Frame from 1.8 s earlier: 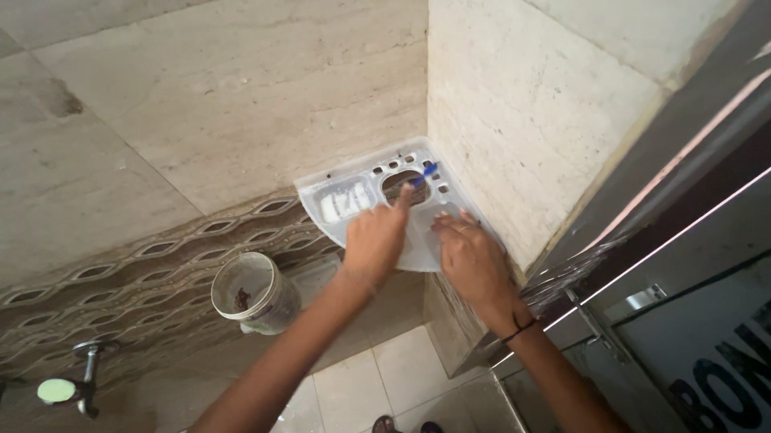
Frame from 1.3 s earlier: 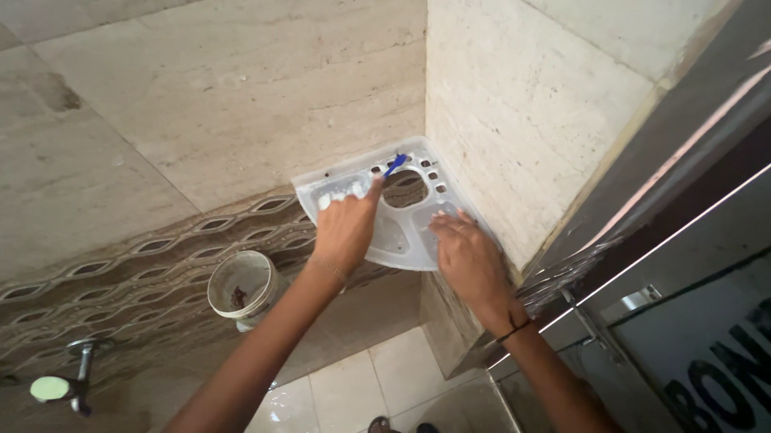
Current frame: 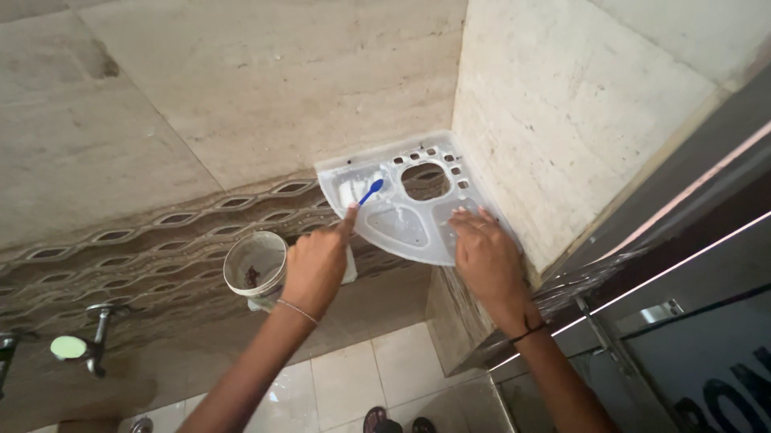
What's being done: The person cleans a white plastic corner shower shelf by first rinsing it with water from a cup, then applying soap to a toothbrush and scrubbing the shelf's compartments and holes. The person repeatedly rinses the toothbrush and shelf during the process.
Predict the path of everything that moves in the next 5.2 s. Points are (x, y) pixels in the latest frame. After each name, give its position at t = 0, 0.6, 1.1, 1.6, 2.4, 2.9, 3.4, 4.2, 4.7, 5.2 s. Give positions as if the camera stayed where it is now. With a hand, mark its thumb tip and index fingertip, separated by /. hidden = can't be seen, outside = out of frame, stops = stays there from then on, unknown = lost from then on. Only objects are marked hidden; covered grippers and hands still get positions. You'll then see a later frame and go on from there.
blue and pink toothbrush: (358, 204) (432, 214) (416, 210) (385, 189) (374, 157) (384, 201) (415, 202) (345, 193) (302, 216) (329, 198)
left hand: (339, 256)/(360, 213) (410, 264)/(418, 219) (402, 246)/(410, 204) (353, 189)/(384, 185) (353, 151)/(353, 158) (379, 208)/(363, 207) (410, 207)/(399, 215) (298, 220)/(332, 196) (276, 230)/(313, 208) (283, 223)/(319, 199)
right hand: (463, 234)/(451, 220) (468, 263)/(449, 244) (469, 262)/(446, 243) (469, 261)/(448, 245) (471, 262)/(450, 249) (472, 259)/(450, 249) (468, 259)/(448, 249) (457, 237)/(440, 212) (452, 244)/(445, 214) (459, 240)/(464, 195)

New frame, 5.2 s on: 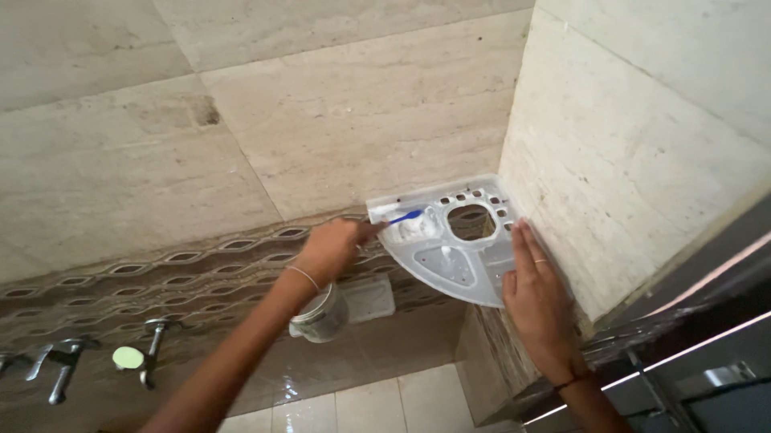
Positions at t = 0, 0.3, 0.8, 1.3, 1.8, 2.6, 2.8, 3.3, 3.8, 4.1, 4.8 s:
blue and pink toothbrush: (387, 224) (377, 220) (390, 227) (366, 233) (351, 241) (428, 298) (374, 254) (426, 250) (425, 255) (449, 285) (459, 289)
left hand: (344, 244)/(378, 224) (341, 237)/(380, 219) (346, 242)/(381, 219) (344, 242)/(372, 228) (322, 270)/(346, 242) (380, 334)/(409, 287) (353, 304)/(373, 261) (395, 297)/(416, 250) (394, 304)/(419, 259) (399, 294)/(443, 269) (408, 304)/(446, 274)
right hand: (513, 270)/(519, 227) (516, 270)/(510, 246) (515, 272)/(505, 252) (516, 271)/(505, 253) (516, 275)/(505, 257) (518, 278)/(507, 260) (523, 278)/(510, 260) (526, 276)/(513, 262) (527, 276)/(515, 263) (545, 300)/(529, 260) (549, 308)/(530, 259)

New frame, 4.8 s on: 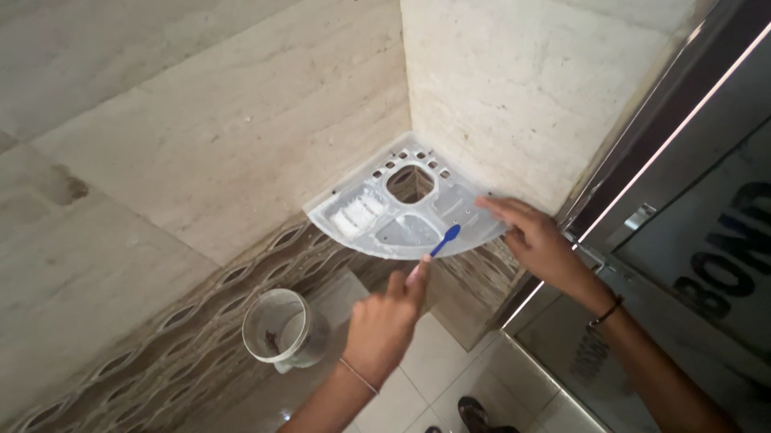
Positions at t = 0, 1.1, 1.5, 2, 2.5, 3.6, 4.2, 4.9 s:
blue and pink toothbrush: (430, 255) (399, 288) (443, 287) (398, 281) (352, 243) (427, 195) (504, 230) (494, 254)
left hand: (390, 292)/(412, 247) (397, 349)/(400, 293) (432, 346)/(434, 295) (397, 341)/(398, 288) (329, 287)/(334, 254) (416, 237)/(425, 197) (514, 271)/(492, 231) (505, 299)/(494, 261)
right hand: (511, 233)/(479, 199) (514, 239)/(487, 204) (515, 243)/(483, 202) (512, 244)/(480, 203) (516, 247)/(485, 207) (544, 247)/(516, 230) (550, 227)/(547, 244) (551, 216)/(554, 232)

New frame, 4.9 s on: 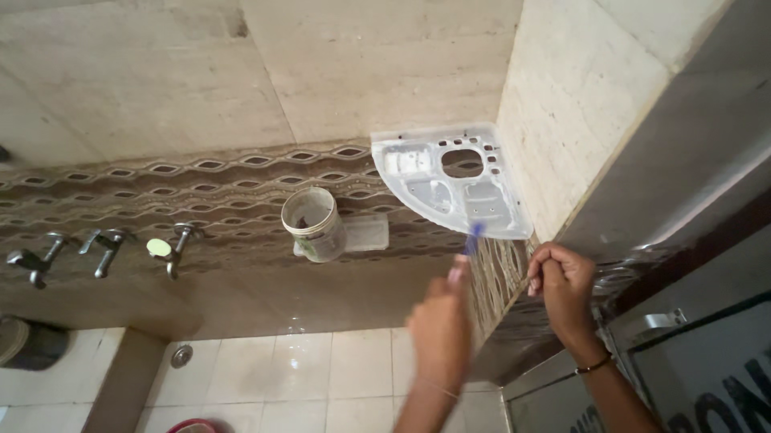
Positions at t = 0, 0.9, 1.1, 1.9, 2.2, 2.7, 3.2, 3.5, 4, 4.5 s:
blue and pink toothbrush: (465, 256) (443, 200) (464, 225) (433, 207) (480, 190) (500, 226) (517, 252) (513, 230) (479, 252) (460, 222)
left hand: (449, 296)/(462, 261) (426, 227)/(451, 205) (431, 234)/(457, 218) (407, 223)/(442, 201) (460, 231)/(473, 193) (497, 265)/(498, 231) (518, 275)/(513, 247) (522, 250)/(508, 226) (474, 257)/(478, 235) (463, 246)/(469, 228)
right hand: (543, 261)/(534, 274) (491, 263)/(476, 263) (498, 243)/(479, 240) (496, 243)/(500, 222) (495, 241)/(499, 219) (537, 245)/(510, 231) (533, 258)/(504, 239) (542, 263)/(520, 256) (532, 240)/(495, 224) (515, 224)/(493, 214)

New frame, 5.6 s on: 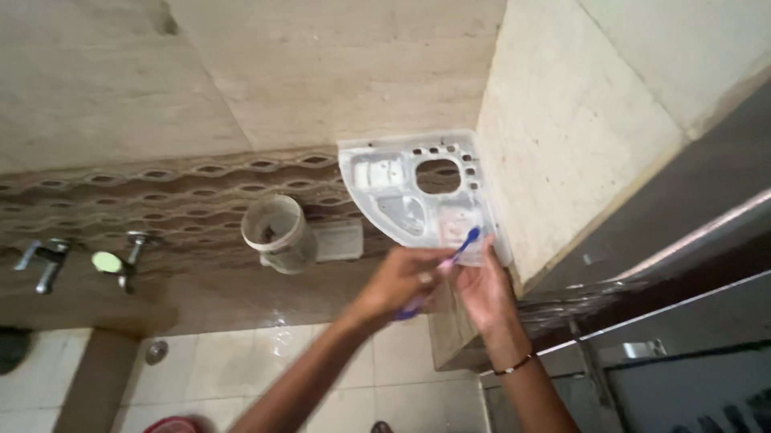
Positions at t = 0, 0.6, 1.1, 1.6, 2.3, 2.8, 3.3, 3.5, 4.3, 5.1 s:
blue and pink toothbrush: (448, 265) (424, 238) (409, 229) (419, 240) (429, 263) (417, 245) (402, 225) (407, 227) (405, 227) (416, 254)
left hand: (438, 257)/(449, 242) (419, 250)/(432, 236) (413, 245)/(430, 234) (414, 238)/(427, 231) (421, 246)/(434, 237) (413, 244)/(428, 240) (412, 244)/(427, 232) (414, 238)/(427, 231) (407, 246)/(432, 239) (395, 255)/(422, 248)
right hand: (493, 236)/(472, 225) (493, 230)/(470, 222) (495, 230)/(472, 218) (496, 229)/(470, 219) (492, 226)/(469, 216) (495, 229)/(472, 221) (485, 223)/(469, 216) (469, 276)/(466, 263) (440, 265)/(484, 234) (438, 270)/(492, 228)

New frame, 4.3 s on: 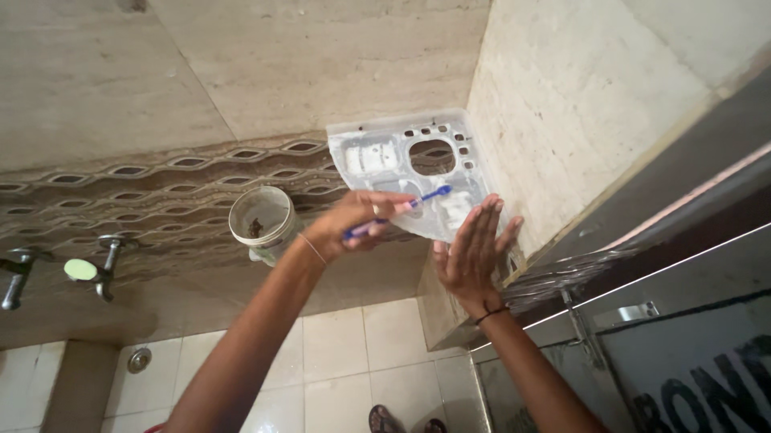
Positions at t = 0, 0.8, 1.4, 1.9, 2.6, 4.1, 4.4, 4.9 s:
blue and pink toothbrush: (404, 207) (416, 233) (376, 209) (347, 204) (327, 176) (341, 163) (312, 142) (313, 151)
left hand: (408, 225)/(430, 217) (396, 236)/(420, 227) (387, 222)/(399, 216) (349, 213)/(365, 211) (319, 178)/(319, 178) (325, 166)/(313, 168) (324, 164)/(306, 171) (301, 153)/(290, 159)
right hand: (438, 242)/(479, 207) (436, 248)/(486, 201) (427, 244)/(478, 193) (382, 231)/(431, 175) (392, 231)/(441, 169) (366, 204)/(400, 145) (365, 203)/(399, 144) (361, 199)/(399, 142)

